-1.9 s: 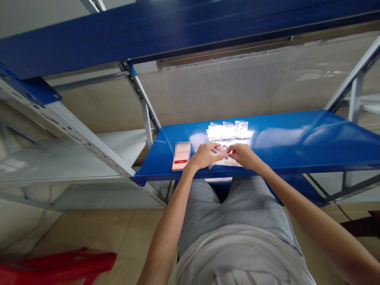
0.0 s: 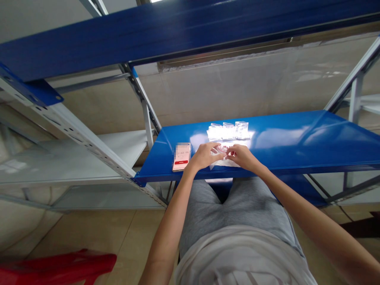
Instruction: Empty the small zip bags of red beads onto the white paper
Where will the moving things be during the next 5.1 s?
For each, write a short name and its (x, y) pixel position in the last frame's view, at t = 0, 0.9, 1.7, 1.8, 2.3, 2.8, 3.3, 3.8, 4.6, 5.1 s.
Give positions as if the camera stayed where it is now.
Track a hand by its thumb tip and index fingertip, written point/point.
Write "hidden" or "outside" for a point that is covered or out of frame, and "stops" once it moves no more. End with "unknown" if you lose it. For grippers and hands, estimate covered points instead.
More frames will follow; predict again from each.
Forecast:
small clear zip bag: (216, 157) (218, 158) (223, 155) (225, 155) (225, 152) (227, 152) (231, 153) (230, 154) (232, 156) (267, 150)
left hand: (226, 155)/(223, 146) (228, 156)/(226, 150) (223, 148)/(222, 141) (222, 145)/(222, 140) (221, 142)/(219, 142) (223, 142)/(222, 144) (228, 143)/(224, 145) (227, 143)/(224, 146) (231, 144)/(229, 149) (257, 140)/(255, 144)
right hand: (228, 156)/(225, 157) (226, 147)/(225, 150) (228, 147)/(231, 151) (229, 145)/(232, 149) (228, 143)/(231, 145) (231, 142)/(233, 145) (229, 143)/(232, 146) (227, 144)/(229, 147) (229, 146)/(231, 150) (260, 142)/(260, 146)

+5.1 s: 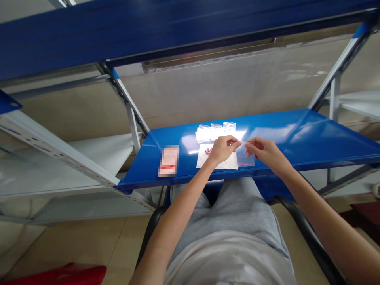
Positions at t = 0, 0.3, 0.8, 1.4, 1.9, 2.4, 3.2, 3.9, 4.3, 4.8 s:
small clear zip bag: (246, 155) (258, 149) (256, 151) stops
small clear zip bag: hidden (230, 130) (230, 130) (231, 130) (233, 126) (214, 136) (205, 151) (204, 160) stops
left hand: (242, 142)/(240, 146) (254, 141)/(249, 138) (247, 144)/(245, 142) (224, 132)/(227, 125) (224, 127)/(228, 122) (221, 144)/(210, 126) (216, 154)/(207, 140) (210, 166)/(211, 153) (209, 168)/(210, 156) (211, 167)/(212, 157)
right hand: (244, 144)/(245, 147) (260, 148)/(259, 142) (251, 135)/(250, 133) (232, 130)/(235, 131) (234, 123)/(239, 117) (215, 136)/(221, 137) (209, 149)/(213, 156) (217, 158)/(215, 159) (218, 157)/(216, 159) (209, 157)/(207, 159)

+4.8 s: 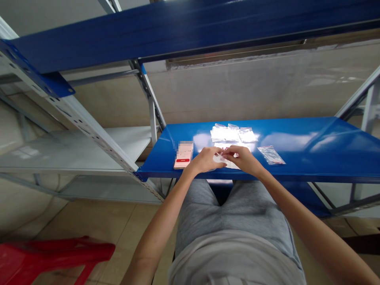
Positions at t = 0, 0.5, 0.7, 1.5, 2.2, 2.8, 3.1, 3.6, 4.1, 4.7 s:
left hand: (226, 165)/(227, 155) (220, 162)/(220, 150) (221, 160)/(219, 148) (224, 165)/(224, 152) (221, 159)/(219, 147) (223, 160)/(221, 149) (224, 162)/(225, 151) (223, 160)/(223, 150) (223, 158)/(219, 149) (227, 163)/(226, 152)

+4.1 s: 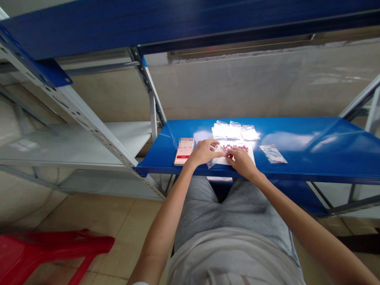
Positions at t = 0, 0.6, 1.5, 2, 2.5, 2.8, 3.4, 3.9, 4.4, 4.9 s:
small clear zip bag: (213, 158) (215, 161) (213, 160) (213, 160) (213, 161) (213, 160) (211, 160) (213, 161) (218, 158) (225, 154)
left hand: (225, 155)/(221, 145) (228, 160)/(228, 149) (226, 156)/(222, 147) (226, 157)/(223, 148) (227, 158)/(225, 149) (225, 158)/(223, 148) (223, 157)/(221, 147) (225, 160)/(224, 150) (223, 157)/(224, 145) (223, 147)/(221, 146)
right hand: (228, 157)/(226, 159) (226, 149)/(225, 151) (228, 155)/(227, 156) (228, 154)/(228, 157) (225, 148)/(225, 151) (230, 148)/(226, 148) (227, 154)/(223, 154) (223, 149)/(219, 151) (225, 153)/(226, 159) (233, 149)/(233, 143)

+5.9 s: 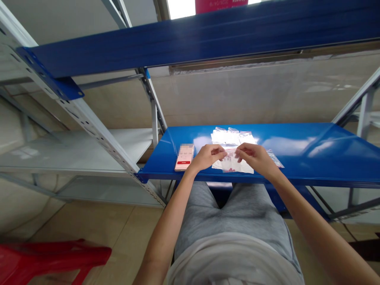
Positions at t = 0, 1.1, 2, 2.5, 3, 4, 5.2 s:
small clear zip bag: (230, 161) (235, 163) (287, 154) (283, 154) (286, 156) stops
small clear zip bag: hidden hidden (247, 137) (247, 137) (250, 139) (229, 151) (224, 155)
left hand: (229, 154)/(226, 156) (235, 155)/(234, 159) (279, 148)/(280, 147) (274, 141)/(269, 138) (247, 141)/(246, 143) (235, 154)/(227, 140) (227, 155)/(221, 144)
right hand: (235, 151)/(237, 156) (233, 154)/(235, 158) (291, 157)/(292, 153) (290, 151)/(293, 145) (253, 139)/(252, 135) (227, 150)/(231, 156) (226, 147)/(223, 157)

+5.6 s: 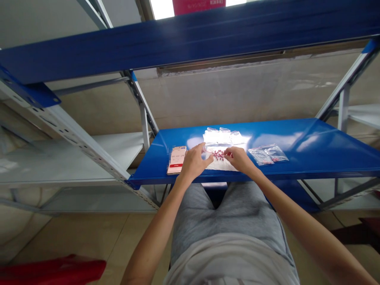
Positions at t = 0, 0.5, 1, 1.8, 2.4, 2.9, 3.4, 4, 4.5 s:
small clear zip bag: (207, 154) (211, 160) (212, 161) stops
left hand: (211, 154)/(207, 144) (216, 165)/(214, 156) (217, 165)/(216, 157) (219, 164)/(217, 153) (221, 166)/(220, 154) stops
right hand: (225, 155)/(224, 157) (225, 159)/(223, 159) (223, 154)/(222, 155) (233, 156)/(233, 156) (228, 154)/(228, 156) (233, 153)/(232, 154) (233, 154)/(231, 156) (226, 153)/(225, 155) (231, 156)/(231, 158)

